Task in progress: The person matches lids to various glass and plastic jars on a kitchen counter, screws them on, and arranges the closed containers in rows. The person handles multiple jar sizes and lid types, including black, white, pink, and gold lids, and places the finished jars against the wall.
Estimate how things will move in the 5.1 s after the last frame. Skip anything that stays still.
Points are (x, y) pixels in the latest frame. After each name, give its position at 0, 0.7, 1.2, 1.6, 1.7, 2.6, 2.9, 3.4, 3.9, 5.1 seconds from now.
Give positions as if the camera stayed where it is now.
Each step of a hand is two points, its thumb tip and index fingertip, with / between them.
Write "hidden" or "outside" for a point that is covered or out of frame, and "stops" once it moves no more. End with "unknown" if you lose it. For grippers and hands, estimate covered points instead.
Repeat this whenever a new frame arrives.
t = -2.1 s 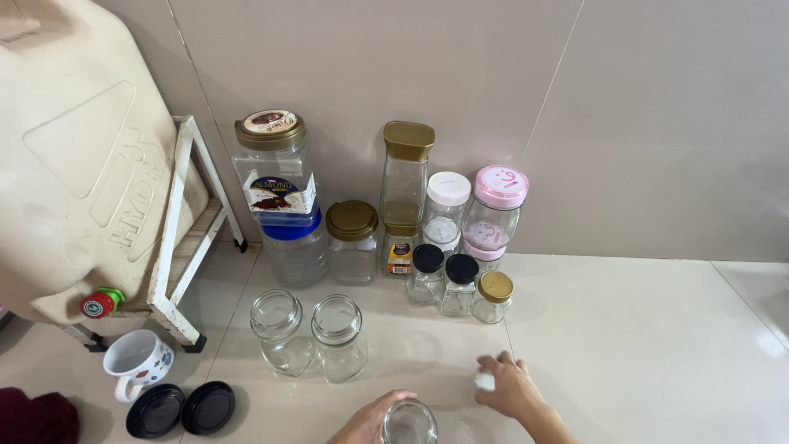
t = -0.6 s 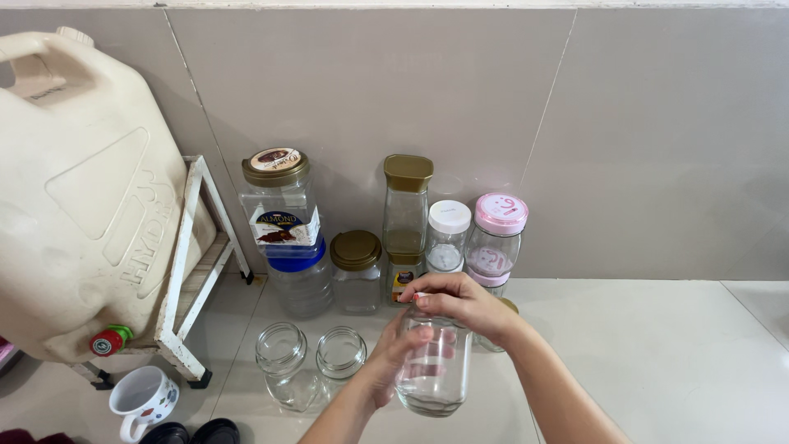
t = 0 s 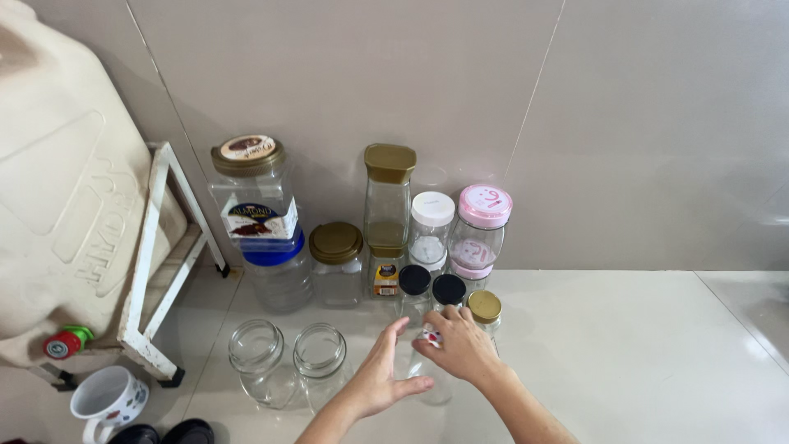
polka-dot lid: (436, 334) (481, 321) (463, 334) stops
short clear glass jar: (432, 370) (477, 346) (458, 352) stops
black plastic lid: (189, 434) (189, 434) (204, 429) (182, 376) (170, 376) (243, 352) (253, 341) (264, 340) (258, 345) (307, 279)
black plastic lid: (133, 437) (133, 437) (133, 437) (133, 437) (133, 437) (133, 437) (133, 437) (133, 437) (133, 437) outside
tall clear glass jar: (264, 364) (264, 364) (264, 364) (264, 364) (264, 364) (277, 378) (281, 370) (289, 368) (286, 373) (315, 310)
left hand: (433, 385)/(404, 317) (360, 383)/(356, 356) (237, 437)/(231, 415) (200, 374)/(207, 365) (194, 363)/(210, 351) (309, 361)/(257, 319) (312, 366)/(274, 326) (311, 363)/(278, 323) (310, 365)/(278, 326) outside/(189, 422)
right hand: (421, 347)/(430, 322) (456, 332)/(475, 292) (245, 365)/(236, 318) (189, 411)/(174, 340) (189, 407)/(169, 332) (271, 374)/(249, 328) (253, 366)/(282, 313) (272, 351)/(312, 320) (286, 367)/(276, 325) (304, 286)/(323, 250)

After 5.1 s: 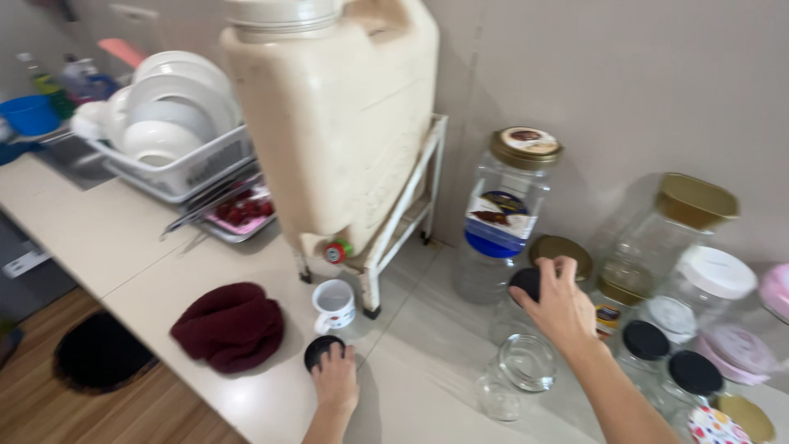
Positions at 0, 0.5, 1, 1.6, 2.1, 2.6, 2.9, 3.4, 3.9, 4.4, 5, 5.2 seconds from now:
black plastic lid: (325, 354) (479, 320) (536, 363) (526, 363) (542, 368) (542, 369) (533, 364) (534, 364) (531, 359) (534, 356) (566, 366) (584, 351)
tall clear glass jar: (515, 376) (515, 376) (510, 393) (510, 394) (517, 395) (512, 395) (513, 393) (511, 393) (511, 390) (512, 389) (545, 402) (556, 382)
left hand: (349, 379)/(349, 348) (465, 320)/(463, 297) (523, 406)/(498, 312) (527, 398)/(512, 338) (529, 408)/(518, 342) (524, 408)/(514, 344) (527, 408)/(517, 344) (525, 406)/(509, 344) (527, 406)/(512, 343) (523, 399)/(509, 343) (559, 395)/(530, 351) (553, 411)/(523, 341)
right hand: (511, 290)/(540, 263) (470, 355)/(468, 285) (523, 393)/(509, 328) (499, 394)/(508, 331) (531, 342)/(566, 379) (515, 369)/(540, 325) (511, 393)/(514, 337) (496, 379)/(513, 335) (493, 371)/(516, 335) (493, 369)/(518, 330) (525, 385)/(543, 337) (542, 372)/(559, 329)

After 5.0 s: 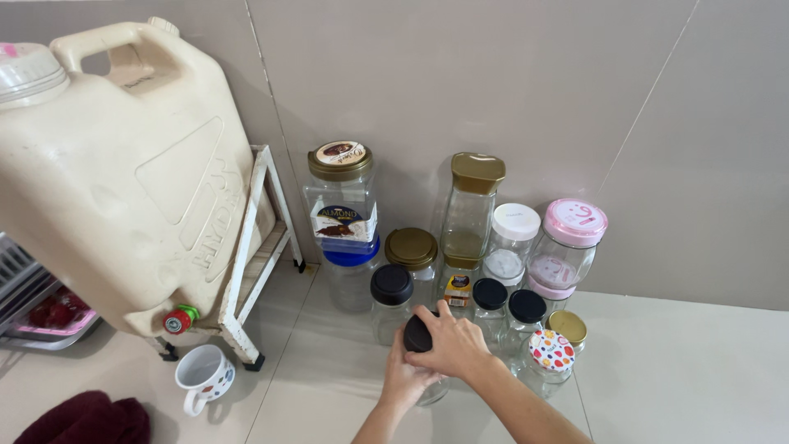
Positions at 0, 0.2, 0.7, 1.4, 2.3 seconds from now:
black plastic lid: (422, 334) (435, 316) (440, 285) (437, 273) hidden
tall clear glass jar: (425, 370) (434, 347) (435, 311) (432, 300) (421, 309)
almond-label plastic jar with gold lid: (343, 199) (343, 199) (343, 199) (343, 199) (310, 191)
left hand: (443, 357)/(418, 325) (449, 371)/(410, 319) (409, 316)/(359, 277) (406, 289)/(386, 266) (345, 215)/(252, 194)
right hand: (412, 361)/(419, 310) (424, 342)/(430, 297) (429, 307)/(433, 261) (422, 297)/(431, 251) (387, 266)/(399, 219)

